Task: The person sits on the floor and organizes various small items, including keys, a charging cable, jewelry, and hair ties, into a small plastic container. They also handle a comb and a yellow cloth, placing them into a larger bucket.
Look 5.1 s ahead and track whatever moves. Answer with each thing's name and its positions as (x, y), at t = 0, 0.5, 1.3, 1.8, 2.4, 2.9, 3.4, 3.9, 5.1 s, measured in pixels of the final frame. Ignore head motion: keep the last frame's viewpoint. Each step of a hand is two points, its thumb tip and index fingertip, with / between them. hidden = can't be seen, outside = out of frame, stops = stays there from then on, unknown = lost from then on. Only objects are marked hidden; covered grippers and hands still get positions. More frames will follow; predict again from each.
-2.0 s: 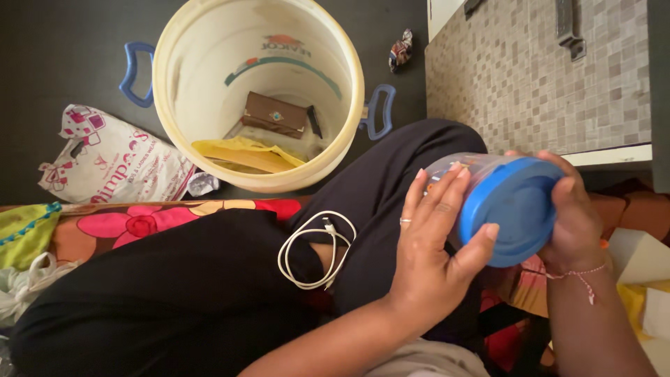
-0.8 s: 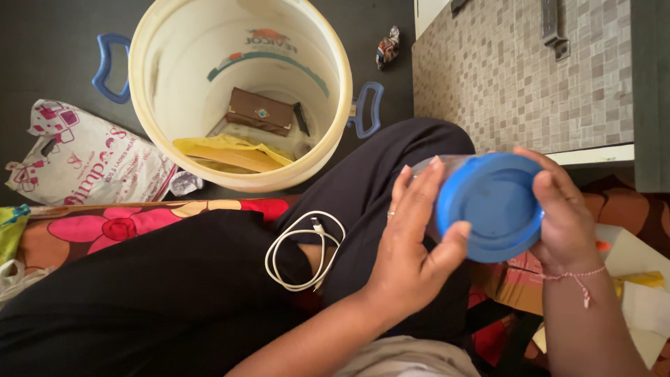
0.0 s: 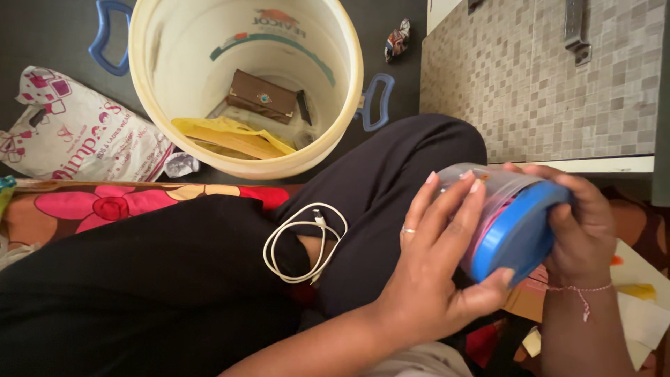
clear plastic container with blue oval lid: (498, 222) (484, 222) (476, 218) (463, 222) (455, 231) (457, 232) (461, 239) (456, 238) (486, 252)
left hand: (508, 280)/(472, 195) (472, 254)/(447, 196) (440, 224)/(428, 176) (434, 234)/(425, 178) (455, 296)/(410, 184) (448, 281)/(410, 184) (422, 227)/(421, 188) (421, 225)/(419, 188) (473, 315)/(464, 225)
right hand: (560, 214)/(556, 184) (526, 197)/(513, 172) (504, 187)/(496, 166) (526, 203)/(477, 199) (504, 259)/(473, 220) (513, 258)/(482, 222) (523, 215)/(490, 194) (497, 203)/(478, 196) (512, 299)/(532, 255)

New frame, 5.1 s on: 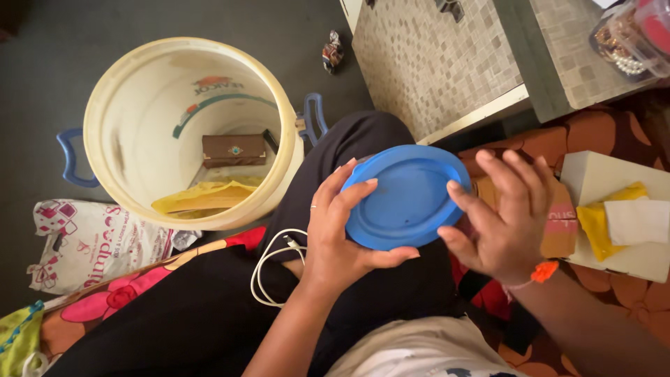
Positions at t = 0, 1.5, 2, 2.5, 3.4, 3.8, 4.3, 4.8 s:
clear plastic container with blue oval lid: (405, 198) (400, 201) (337, 194) (150, 222) (126, 230) (194, 202) (575, 210) (523, 266)
coiled white charging cable: (277, 267) (277, 267) (277, 267) (277, 267) (292, 289) (359, 233) outside (664, 224)
left hand: (416, 255)/(370, 182) (353, 236)/(339, 189) (287, 223)/(296, 190) (160, 242)/(148, 236) (143, 250)/(137, 240) (183, 236)/(180, 194) (530, 203)/(510, 201) (488, 277)/(471, 256)
right hand: (439, 229)/(452, 185) (411, 201)/(415, 169) (403, 191)/(408, 157) (335, 210)/(334, 184) (307, 271)/(275, 244) (414, 195)/(402, 189) outside outside

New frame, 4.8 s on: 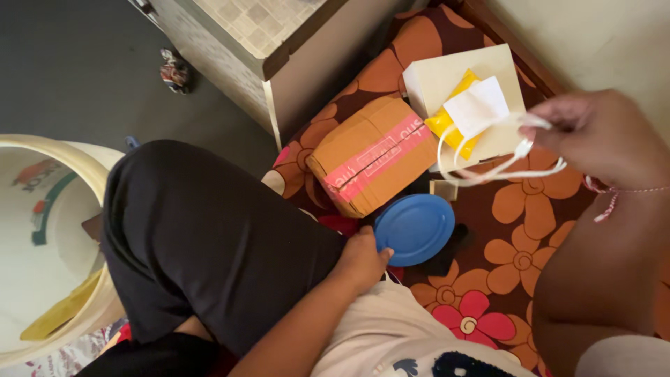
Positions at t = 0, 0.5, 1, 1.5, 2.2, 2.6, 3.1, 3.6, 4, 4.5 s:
clear plastic container with blue oval lid: (414, 229) (369, 260) hidden hidden hidden hidden hidden hidden hidden hidden
coiled white charging cable: (497, 150) (417, 212) hidden hidden hidden hidden hidden hidden hidden hidden
large cream bucket with blue handles: (52, 246) (52, 246) (52, 246) (23, 252) (26, 235) (28, 241) (38, 249) stops
yellow cloth bag holding an envelope: (63, 307) (63, 307) (63, 307) (63, 307) (63, 307) (63, 307) (63, 307) (63, 307) (131, 275) (132, 259)
flat white strip with orange end: hidden hidden hidden hidden hidden (112, 212) (75, 265) (100, 287) hidden hidden
left hand: (393, 250)/(375, 235) (295, 308)/(286, 260) outside outside outside outside outside outside outside outside
right hand: (529, 136)/(523, 125) (414, 177)/(408, 154) (43, 290)/(40, 281) (153, 297)/(154, 261) (126, 276)/(134, 269) (110, 212)/(114, 209) (96, 253)/(90, 242) (120, 280)/(119, 282) (164, 281)/(148, 268) (96, 238)/(111, 238)

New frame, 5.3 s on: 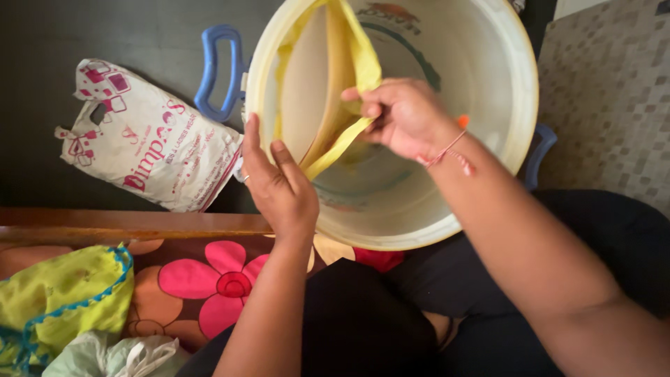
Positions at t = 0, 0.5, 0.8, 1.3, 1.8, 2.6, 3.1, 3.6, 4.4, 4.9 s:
large cream bucket with blue handles: (390, 117) (399, 107) (399, 105) (411, 92) (383, 112) (453, 243) outside outside outside outside
yellow cloth bag holding an envelope: (327, 84) (347, 92) outside stops
left hand: (277, 143)/(252, 118) (283, 147)/(253, 117) (284, 154)/(257, 110) (280, 146)/(256, 103) (273, 160)/(240, 133) (259, 351)/(211, 328) outside/(28, 301) unknown
right hand: (368, 94)/(351, 97) (321, 158)/(304, 133) (421, 78)/(405, 63) (399, 151)/(398, 150) (402, 203)/(419, 196) outside outside (417, 221)/(412, 212) (341, 112)/(328, 97) (346, 127)/(329, 96)

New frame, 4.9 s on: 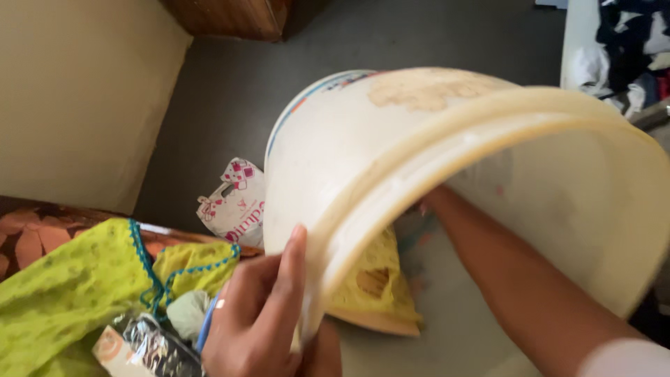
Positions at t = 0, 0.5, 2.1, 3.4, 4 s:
large cream bucket with blue handles: (461, 225) (450, 271) (511, 225) (490, 196) (542, 336)
small clear jewelry container: hidden (569, 297) outside hidden hidden
black comb with metal tail: (432, 182) (432, 182) (432, 182) (399, 155) (407, 148)
left hand: (307, 322)/(299, 235) (317, 303)/(289, 239) (407, 274)/(417, 231) (299, 323)/(262, 249) outside/(268, 334)
right hand: (394, 195)/(385, 177) (538, 322)/(592, 303) outside (400, 155)/(399, 148) (402, 156)/(409, 156)

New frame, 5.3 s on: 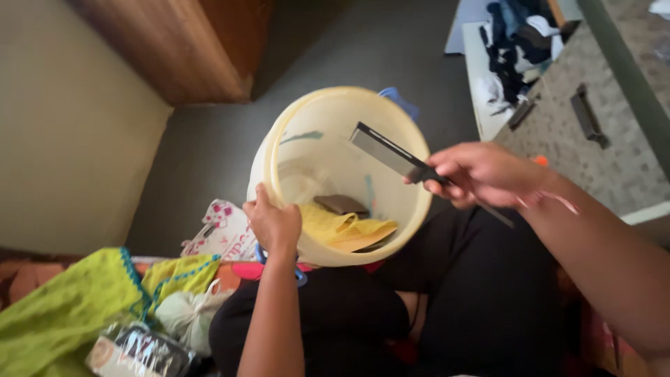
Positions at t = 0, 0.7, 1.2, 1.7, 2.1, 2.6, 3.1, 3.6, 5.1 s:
large cream bucket with blue handles: (340, 178) (307, 175) (301, 160) stops
black comb with metal tail: (410, 165) (508, 109) (398, 117) (404, 133) (407, 139) (402, 146) (391, 149) (402, 151) (407, 146)
left hand: (287, 208)/(263, 187) (277, 220)/(258, 219) (413, 242)/(421, 243) (438, 242)/(454, 255) (430, 246)/(450, 266) (430, 247)/(452, 268) (424, 234)/(456, 258) (430, 232)/(461, 254) (424, 259)/(446, 280)
right hand: (440, 172)/(413, 181) (516, 184)/(479, 163) (438, 196)/(424, 174) (451, 182)/(438, 180) (467, 169)/(437, 170) (464, 184)/(445, 177) (459, 177)/(436, 164) (474, 170)/(452, 159) (480, 173)/(469, 164)

